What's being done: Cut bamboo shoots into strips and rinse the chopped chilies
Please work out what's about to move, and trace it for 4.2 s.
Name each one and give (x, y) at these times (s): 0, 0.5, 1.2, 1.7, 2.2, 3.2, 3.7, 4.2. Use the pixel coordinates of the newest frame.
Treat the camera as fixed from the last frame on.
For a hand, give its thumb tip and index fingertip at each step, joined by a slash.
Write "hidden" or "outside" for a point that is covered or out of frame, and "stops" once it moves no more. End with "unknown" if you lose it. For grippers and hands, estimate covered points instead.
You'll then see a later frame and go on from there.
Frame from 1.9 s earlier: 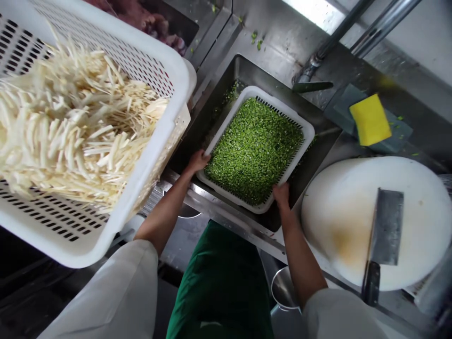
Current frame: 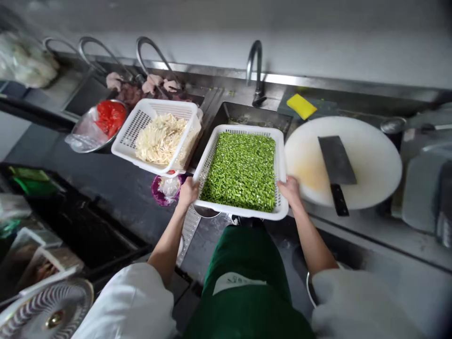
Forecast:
white plastic basket of chopped green chilies: (241, 171) (241, 177) (245, 181) (248, 183) (243, 184) (241, 182) (246, 178) (247, 175)
left hand: (197, 183)/(195, 183) (203, 193)/(199, 189) (209, 205)/(209, 201) (209, 210)/(207, 211) (210, 209)/(206, 210) (210, 211)/(206, 212) stops
right hand: (276, 180)/(275, 179) (274, 208)/(279, 207) (251, 213)/(255, 210) (274, 224)/(261, 215) unknown

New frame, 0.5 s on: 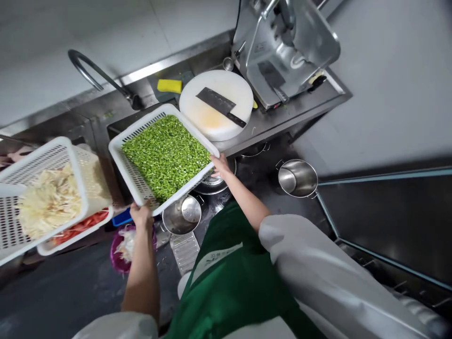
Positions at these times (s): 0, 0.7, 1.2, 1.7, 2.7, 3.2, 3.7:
white plastic basket of chopped green chilies: (165, 157) (172, 158) (174, 157) (171, 160) (171, 162) (174, 158) (173, 155)
left hand: (150, 199)/(143, 199) (165, 202)/(163, 200) (169, 206)/(165, 207) (168, 204)/(164, 207) (169, 206)/(167, 209) stops
right hand: (207, 157)/(213, 156) (198, 175)/(202, 173) (218, 168)/(210, 173) unknown

